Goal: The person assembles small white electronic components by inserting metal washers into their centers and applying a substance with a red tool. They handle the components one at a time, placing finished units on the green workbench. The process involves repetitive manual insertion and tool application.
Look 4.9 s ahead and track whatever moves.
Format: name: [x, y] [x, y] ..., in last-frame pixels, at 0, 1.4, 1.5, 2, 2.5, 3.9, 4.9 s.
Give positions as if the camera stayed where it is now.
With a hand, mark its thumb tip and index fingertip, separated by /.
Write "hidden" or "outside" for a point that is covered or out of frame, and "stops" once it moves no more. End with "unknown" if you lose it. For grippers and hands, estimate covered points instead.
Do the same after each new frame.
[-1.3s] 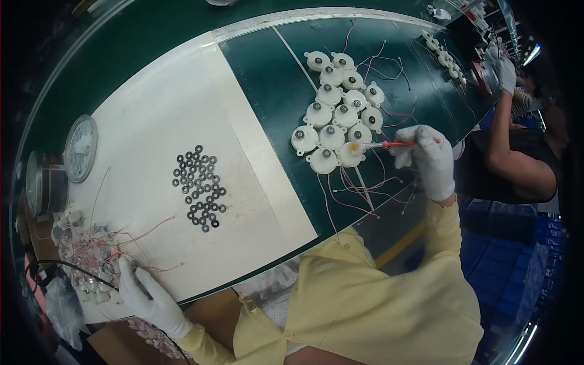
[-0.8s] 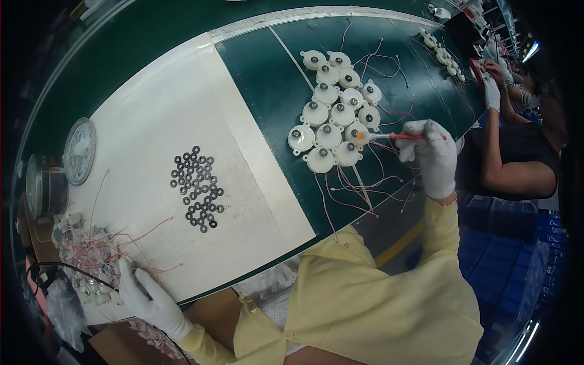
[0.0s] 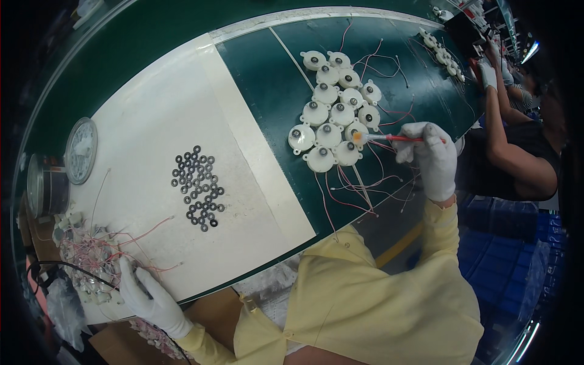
red-handled brush: [394, 139] [380, 112] [380, 113] [375, 119] [375, 116] [387, 100] [390, 106]
right hand: [427, 126]/[400, 129] [403, 112]/[381, 103] [402, 116]/[381, 105] [401, 130]/[383, 121] [402, 130]/[387, 121] [410, 113]/[393, 102] [413, 92]/[390, 97]

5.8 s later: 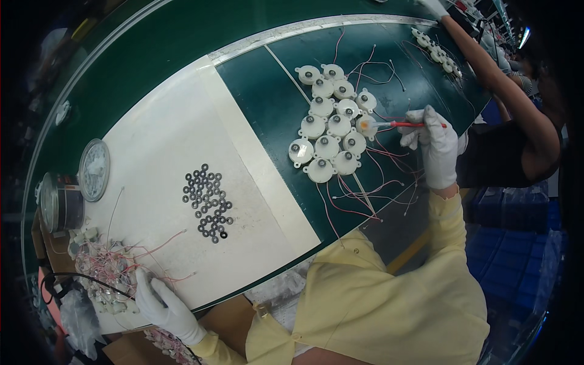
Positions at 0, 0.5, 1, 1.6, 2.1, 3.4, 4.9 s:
red-handled brush: [401, 124] [400, 127] [413, 119] [394, 92] [394, 94] [399, 98] [104, 204]
left hand: [152, 282]/[137, 269] [152, 281]/[137, 269] [152, 281]/[137, 268] [153, 281]/[137, 269] [153, 282]/[137, 269] [152, 280]/[137, 268] [153, 306]/[130, 307]
right hand: [428, 107]/[405, 114] [422, 112]/[401, 117] [441, 108]/[414, 109] [415, 70]/[392, 82] [418, 79]/[394, 85] [419, 81]/[399, 87] [301, 247]/[280, 217]

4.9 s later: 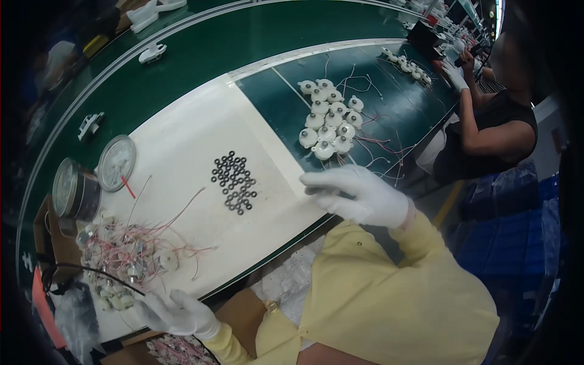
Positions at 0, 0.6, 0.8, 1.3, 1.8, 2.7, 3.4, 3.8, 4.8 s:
batch of white motors with washers: [329, 119] [329, 119] [329, 119] [329, 119] [382, 92] hidden hidden [400, 82] [400, 82]
pile of motors with tangled pink wires: [123, 257] [123, 257] [123, 257] [123, 257] [123, 257] [123, 257] [123, 257] [117, 265] [144, 248]
left hand: [168, 290]/[142, 289] [253, 199]/[250, 125] [266, 157]/[266, 104] [279, 148]/[285, 93] [337, 114]/[342, 75] [185, 206]/[146, 160] [120, 304]/[94, 293] [139, 250]/[107, 237] [109, 263]/[90, 266]
right hand: [317, 205]/[298, 181] [301, 217]/[286, 180] [299, 214]/[288, 177] [300, 211]/[292, 180] [359, 139]/[353, 128] [408, 115]/[376, 74] [289, 39]/[274, 18] outside [105, 261]/[96, 243]

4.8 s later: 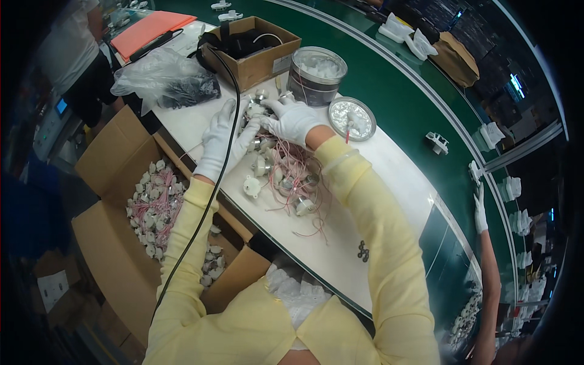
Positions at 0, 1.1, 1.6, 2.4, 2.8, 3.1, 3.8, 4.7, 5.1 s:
pile of motors with tangled pink wires: [278, 160] [292, 173] [292, 171] [290, 166] stops
small white motor with pink wires: hidden [344, 208] [343, 201] [480, 164] [425, 274] [424, 271] [428, 268] stops
left hand: [256, 126]/[242, 101] [277, 221]/[284, 204] [313, 244]/[330, 230] [318, 252]/[334, 230] [331, 261]/[351, 248] [354, 224]/[371, 215] [333, 253]/[351, 245] [357, 252]/[366, 218] [347, 230]/[361, 213]
right hand: [256, 120]/[263, 103] [369, 202]/[359, 188] [347, 209]/[338, 189] [484, 183]/[472, 124] [437, 266]/[428, 250] [433, 261]/[439, 253] [393, 285]/[399, 275] [406, 208]/[394, 190] [402, 230]/[373, 221]

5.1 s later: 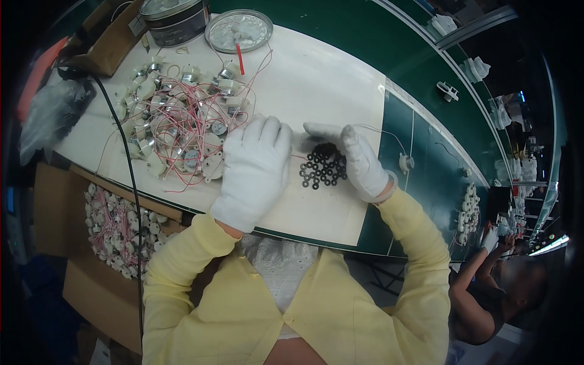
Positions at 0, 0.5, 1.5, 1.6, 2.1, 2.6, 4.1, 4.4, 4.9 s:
pile of dark metal washers: [324, 166] [338, 190] stops
small white motor with pink wires: [405, 163] [403, 158] hidden hidden [376, 222] [371, 205] [371, 209] [368, 209] [381, 202]
small white motor with pink wires: [213, 166] [213, 166] [213, 166] [213, 166] [228, 170] [243, 173] stops
left hand: [280, 153]/[285, 126] [294, 203]/[307, 169] [338, 219]/[346, 174] [311, 214]/[321, 167] [229, 191]/[236, 161] [237, 182]/[240, 145] [236, 185]/[242, 146] [239, 184]/[239, 146] [239, 181]/[241, 143]
right hand: [346, 127]/[306, 130] [429, 181]/[407, 151] [392, 210]/[406, 195] [389, 213]/[404, 199] [370, 217]/[374, 202] [369, 211]/[372, 196] [375, 216]/[374, 205] [373, 215]/[373, 207] [384, 204]/[380, 192]

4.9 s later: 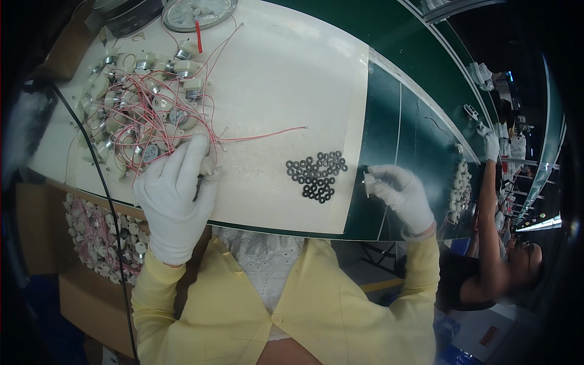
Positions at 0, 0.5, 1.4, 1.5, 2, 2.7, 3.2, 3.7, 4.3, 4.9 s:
small white motor with pink wires: [369, 183] [359, 187] [382, 178] [385, 182] [406, 156] [406, 156] [406, 156] [406, 156] [394, 139] [400, 145]
small white motor with pink wires: [206, 165] [208, 166] [205, 165] [205, 165] [206, 161] [197, 160] [197, 162] [196, 196] [247, 242] hidden
left hand: [209, 173]/[204, 132] [208, 174]/[204, 135] [203, 168]/[200, 133] [203, 168]/[200, 133] [201, 163]/[201, 130] [194, 161]/[191, 130] [197, 162]/[194, 130] [199, 193]/[181, 159] [258, 256]/[251, 213] [282, 124]/[292, 91]
right hand: [372, 186]/[368, 172] [358, 194]/[363, 181] [378, 185]/[388, 171] [380, 184]/[385, 173] [346, 317]/[398, 316] [275, 340]/[282, 341] [274, 347]/[273, 342] [387, 164]/[406, 145] [385, 143]/[401, 126] [376, 147]/[307, 138]

